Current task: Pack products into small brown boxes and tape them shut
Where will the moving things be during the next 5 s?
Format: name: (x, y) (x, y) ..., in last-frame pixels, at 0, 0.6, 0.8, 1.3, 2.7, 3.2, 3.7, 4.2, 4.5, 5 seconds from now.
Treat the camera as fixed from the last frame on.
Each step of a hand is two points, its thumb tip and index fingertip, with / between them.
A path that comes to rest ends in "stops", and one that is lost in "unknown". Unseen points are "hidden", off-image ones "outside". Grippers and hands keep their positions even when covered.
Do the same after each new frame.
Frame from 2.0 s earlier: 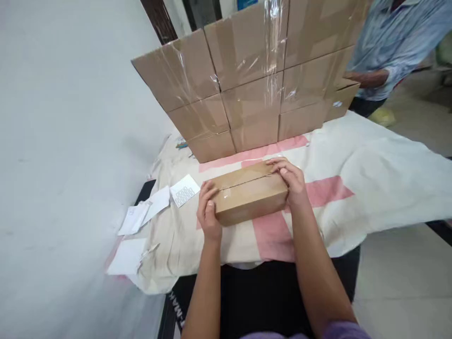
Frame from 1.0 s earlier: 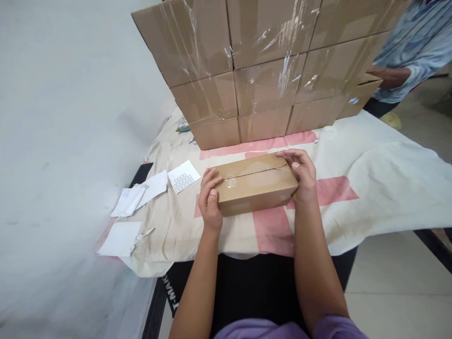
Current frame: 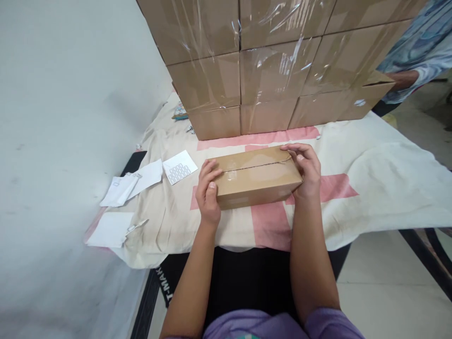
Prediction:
small brown cardboard box: (256, 177) (256, 178) (256, 177) (253, 177) (238, 156) (234, 145) (239, 143) stops
white tape dispenser: hidden hidden hidden hidden (256, 133) (267, 135) (292, 133) (300, 146) (298, 152) (291, 149)
left hand: (214, 183)/(225, 172) (213, 182)/(226, 179) (213, 182)/(225, 177) (214, 183)/(212, 166) (259, 156)/(259, 143) (245, 147)/(250, 135) (314, 188)/(318, 179) (304, 176)/(292, 149) (303, 178)/(288, 146) (297, 170)/(281, 142)

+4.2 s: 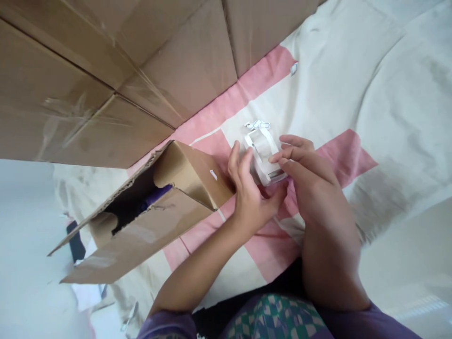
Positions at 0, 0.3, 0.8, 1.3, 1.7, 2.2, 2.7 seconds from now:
white tape dispenser: (265, 156) (265, 167) (250, 160) (245, 159) (240, 158) (242, 161) (244, 161)
strip of clear tape: hidden hidden hidden hidden (268, 175) (275, 182) (279, 183)
left hand: (291, 185)/(254, 149) (291, 182)/(244, 143) (277, 170)/(230, 136) (272, 170)/(237, 139) (274, 169)/(231, 139) (276, 171)/(233, 141) (278, 170)/(231, 139)
right hand: (281, 160)/(275, 167) (273, 163)/(273, 176) (268, 171)/(268, 179) (269, 176)/(274, 187) (269, 175)/(285, 194) (278, 185)/(290, 206) (282, 186)/(300, 210)

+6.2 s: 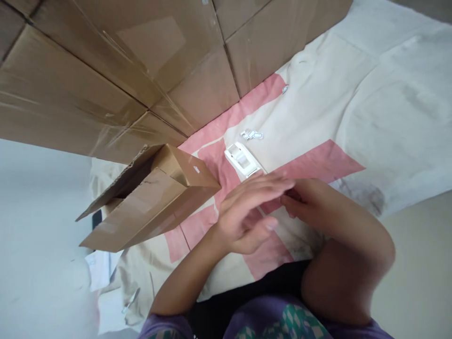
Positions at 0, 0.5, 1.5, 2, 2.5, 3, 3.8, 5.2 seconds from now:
small brown cardboard box: (151, 198) (151, 198) (151, 198) (151, 198) (151, 198) (154, 198) (161, 196) (167, 193)
strip of clear tape: (277, 189) (248, 214) (181, 223) (182, 231) (175, 236) outside (98, 194) (116, 198)
left hand: (283, 229)/(295, 195) (246, 223)/(255, 204) (172, 232)/(172, 224) (173, 227)/(171, 226) (149, 263)/(146, 260) outside (94, 188)/(100, 188) (116, 196)/(90, 146)
right hand: (282, 195)/(290, 209) (253, 219)/(262, 228) (191, 231)/(199, 238) (188, 235)/(194, 239) (188, 214)/(194, 207) (150, 202)/(114, 174) (163, 212)/(134, 186) (167, 212)/(140, 181)

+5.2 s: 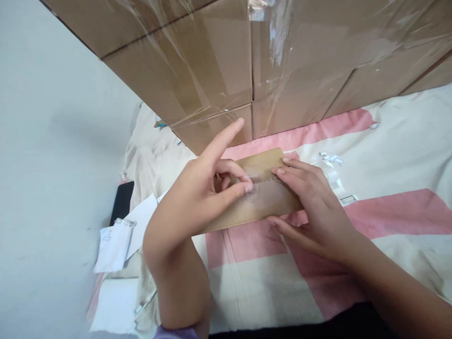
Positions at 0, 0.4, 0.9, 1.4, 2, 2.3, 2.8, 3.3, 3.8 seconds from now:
left hand: (253, 184)/(245, 122) (252, 180)/(241, 123) (250, 186)/(245, 127) (253, 192)/(256, 138) (255, 189)/(255, 141) (257, 185)/(260, 143) (255, 171)/(260, 143) (246, 164)/(258, 144) (243, 163)/(260, 142)

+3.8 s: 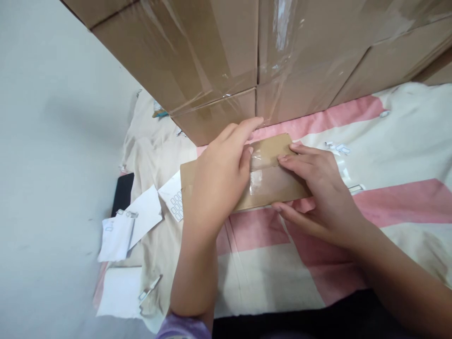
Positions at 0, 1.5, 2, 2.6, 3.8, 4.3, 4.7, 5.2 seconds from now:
small brown cardboard box: (246, 178) (246, 176) (247, 175) (252, 189) (244, 207) (237, 207) stops
white tape dispenser: (344, 173) (344, 173) (344, 173) (344, 173) (344, 173) (344, 173) (367, 169) (360, 182)
strip of clear tape: (256, 173) (256, 174) (255, 169) (256, 158) (212, 182) stops
left hand: (248, 149)/(267, 125) (255, 155)/(260, 139) (253, 142)/(257, 119) (250, 140)/(243, 91) (265, 152)/(267, 148) (436, 167)/(403, 147) (378, 161)/(374, 136) (363, 169)/(355, 146)
right hand: (272, 206)/(277, 163) (271, 208)/(275, 167) (272, 206)/(274, 166) (274, 204)/(278, 170) outside/(418, 135) (365, 156)/(366, 157) (386, 165)/(387, 148) (385, 172)/(382, 157)

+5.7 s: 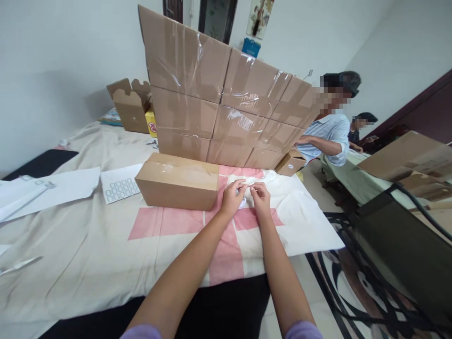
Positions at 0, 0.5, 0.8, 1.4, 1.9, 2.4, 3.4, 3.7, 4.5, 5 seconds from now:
left hand: (246, 186)/(247, 181) (241, 185)/(243, 182) (242, 187)/(246, 184) (250, 194)/(253, 190) (245, 192)/(250, 189) (248, 193)/(251, 189) (247, 194)/(250, 187) (244, 193)/(248, 186) (244, 191)/(249, 182) (247, 199)/(247, 197)
right hand: (251, 188)/(250, 188) (253, 204)/(247, 200) (252, 195)/(252, 195) (256, 192)/(256, 191) (263, 190)/(264, 191) (254, 192)/(253, 191) (254, 193)/(255, 194) (266, 189)/(266, 193) stops

